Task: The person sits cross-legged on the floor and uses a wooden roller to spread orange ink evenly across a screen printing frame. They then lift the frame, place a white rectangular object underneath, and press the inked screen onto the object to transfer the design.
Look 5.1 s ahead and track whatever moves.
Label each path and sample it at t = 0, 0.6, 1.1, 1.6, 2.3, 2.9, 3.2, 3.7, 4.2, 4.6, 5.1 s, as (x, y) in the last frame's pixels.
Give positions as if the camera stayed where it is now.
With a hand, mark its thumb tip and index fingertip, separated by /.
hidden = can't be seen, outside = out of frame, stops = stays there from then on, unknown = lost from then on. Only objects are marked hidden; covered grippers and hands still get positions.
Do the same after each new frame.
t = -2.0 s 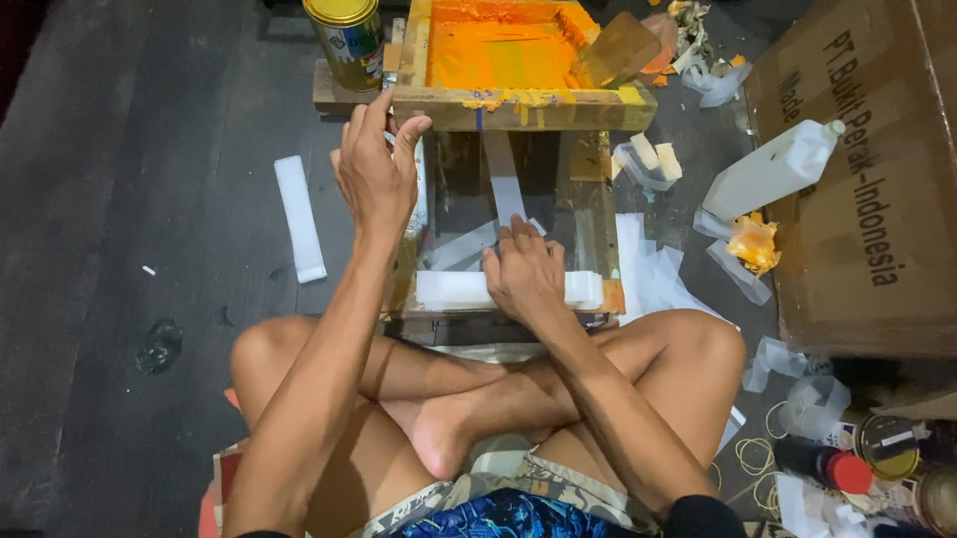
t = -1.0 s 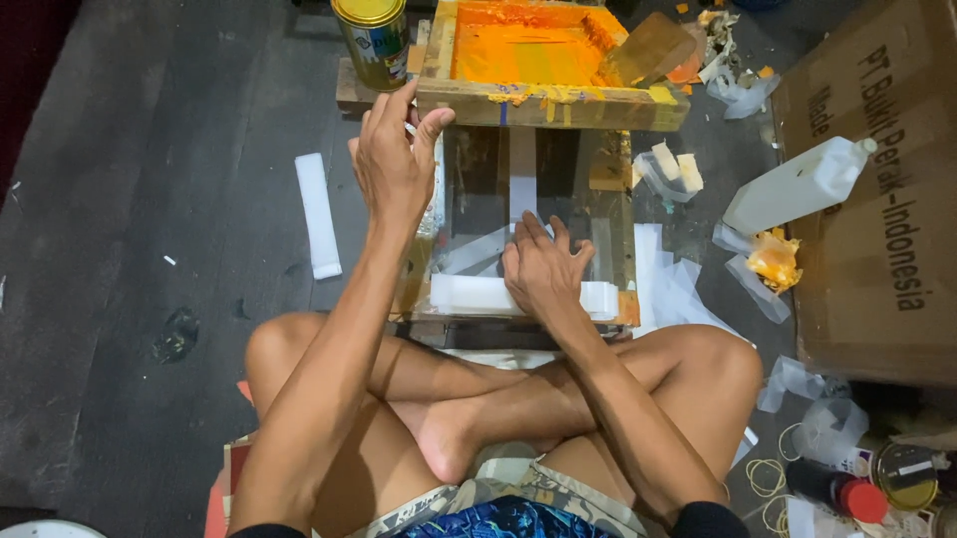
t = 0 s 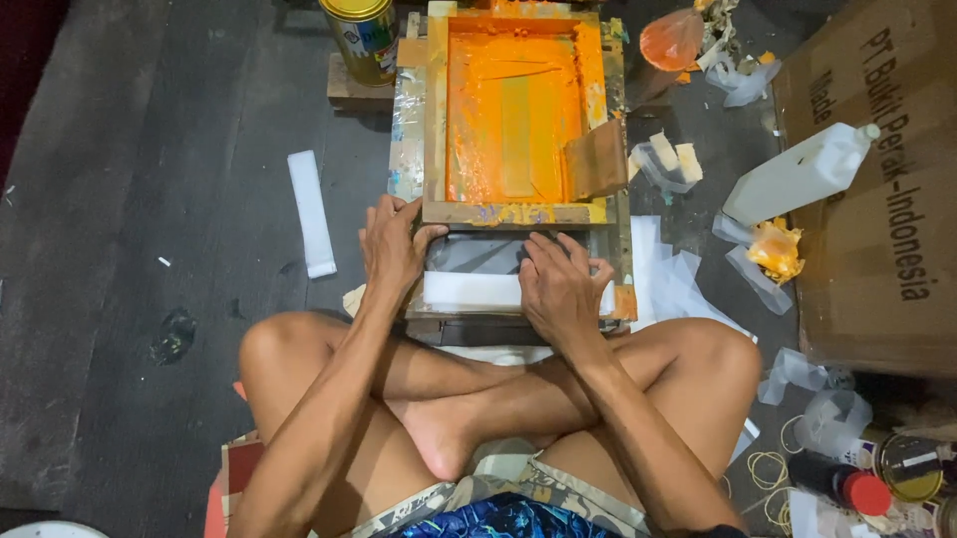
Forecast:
wooden squeegee: (595, 161) (595, 161) (595, 161) (596, 167) (519, 79) (524, 201) (530, 177) (516, 90) (525, 198) (526, 147) (518, 118)
left hand: (443, 228)/(428, 205) (473, 230)/(420, 181) (455, 218)/(425, 190) (463, 154)/(424, 150) (448, 116)/(428, 110) (450, 118)/(424, 110) (453, 132)/(427, 129) (448, 131)/(428, 133) (447, 132)/(425, 129) (450, 142)/(427, 144) (450, 141)/(429, 142)
right hand: (527, 262)/(525, 247) (529, 256)/(523, 246) (555, 220)/(543, 213) (611, 162)/(632, 137) (524, 85)/(521, 80) (535, 208)/(514, 196) (543, 187)/(527, 175) (523, 104)/(518, 84) (537, 201)/(530, 187) (533, 154)/(520, 138) (530, 125)/(522, 109)

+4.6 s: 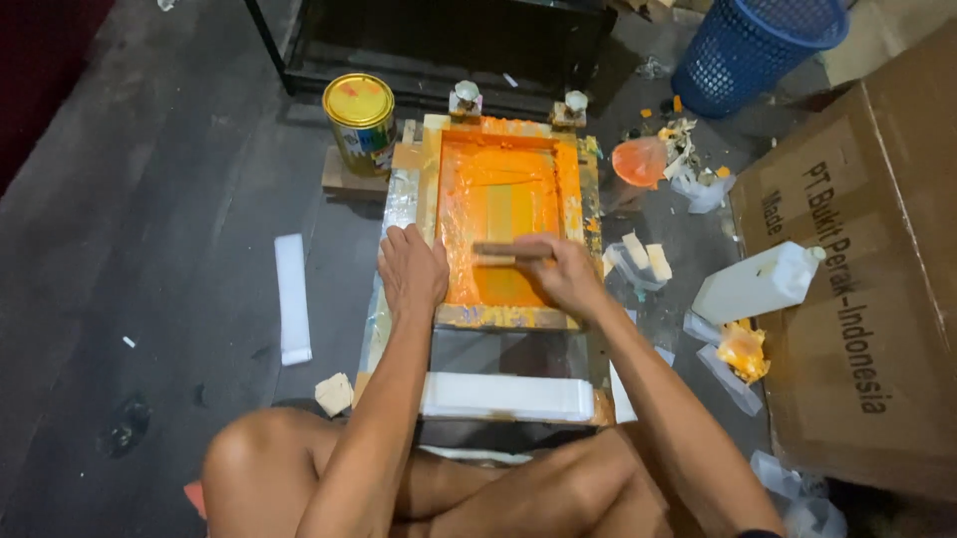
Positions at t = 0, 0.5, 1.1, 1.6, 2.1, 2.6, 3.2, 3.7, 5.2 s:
wooden squeegee: (511, 253) (504, 221) (507, 298) (508, 198) (511, 296) (508, 215) (507, 284) (508, 276) (506, 195)
right hand: (518, 259)/(507, 244) (516, 228)/(508, 214) (520, 305)/(512, 298) (518, 209)/(514, 196) (523, 300)/(515, 291) (519, 223)/(514, 214) (520, 289)/(514, 279) (520, 280)/(514, 280) (514, 204)/(514, 193)

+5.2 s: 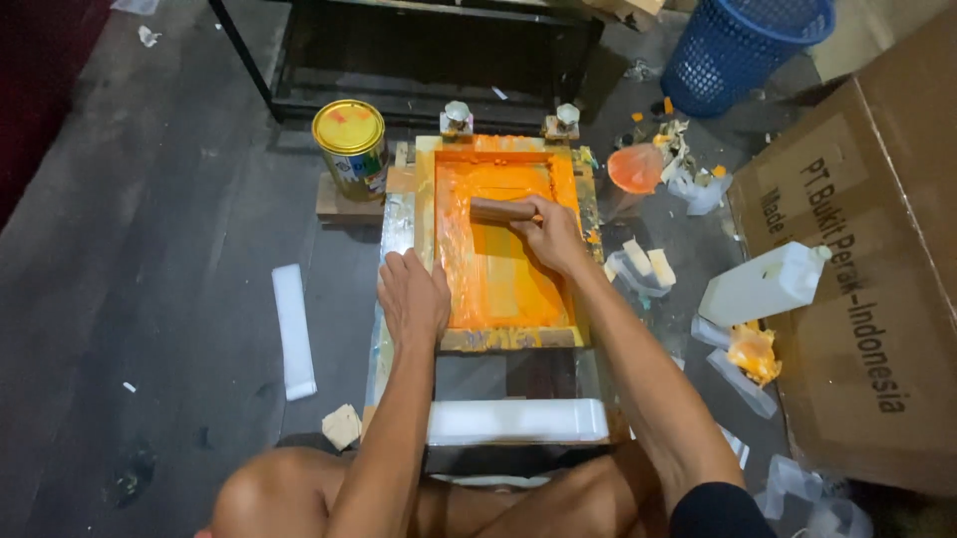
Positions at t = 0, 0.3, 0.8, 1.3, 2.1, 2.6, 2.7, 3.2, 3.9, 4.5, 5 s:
wooden squeegee: (504, 212) (506, 257) (514, 320) (502, 213) (514, 321) (505, 212) (505, 223) (512, 310) (499, 222) (512, 321) (500, 217)
right hand: (513, 221)/(512, 210) (521, 264)/(511, 256) (528, 329)/(519, 321) (513, 222)/(508, 209) (527, 326)/(517, 320) (515, 219)/(511, 212) (518, 231)/(513, 222) (526, 317)/(515, 309) (512, 230)/(506, 218) (528, 328)/(516, 318) (511, 227)/(506, 217)

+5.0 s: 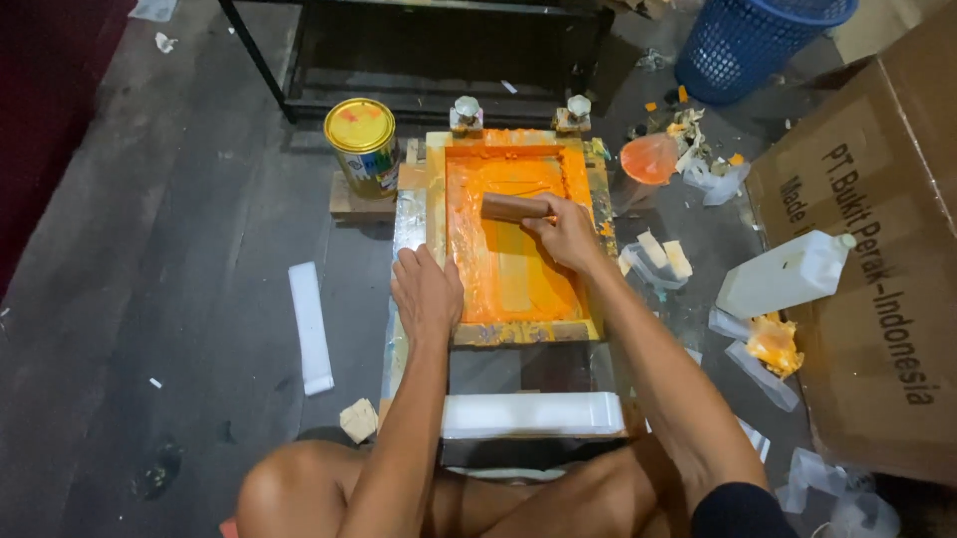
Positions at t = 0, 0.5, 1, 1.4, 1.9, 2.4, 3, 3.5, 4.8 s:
wooden squeegee: (514, 209) (524, 304) (521, 245) (515, 241) (526, 315) (512, 211) (524, 316) (513, 211) (518, 238)
right hand: (525, 219)/(521, 209) (540, 313)/(529, 301) (541, 249)/(528, 245) (532, 247)/(522, 239) (544, 325)/(532, 315) (526, 219)/(521, 209) (540, 320)/(530, 313) (527, 221)/(522, 212) (534, 246)/(525, 235)

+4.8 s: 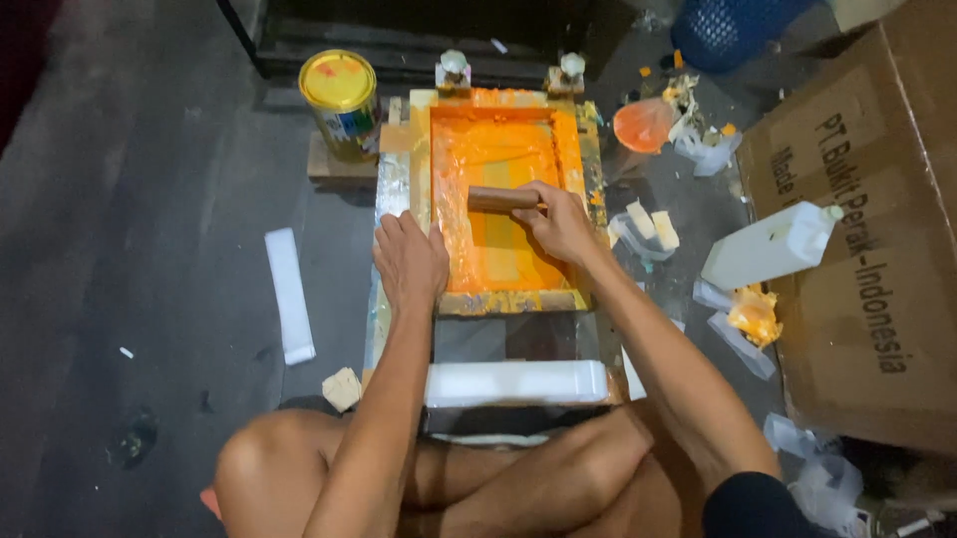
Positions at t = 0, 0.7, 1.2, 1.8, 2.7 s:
wooden screen printing frame with orange ink: (496, 199) (494, 198) (500, 197) (498, 199) (515, 151)
wooden squeegee: (504, 200) (530, 250) (581, 242) stops
left hand: (435, 226)/(413, 223) (433, 228)/(409, 220) (440, 238)/(413, 222) (439, 315)/(413, 268) (426, 209)/(387, 160)
right hand: (520, 208)/(512, 197) (536, 273)/(540, 258) (575, 266)/(589, 274) (597, 268)/(622, 257) (514, 328)/(514, 323)

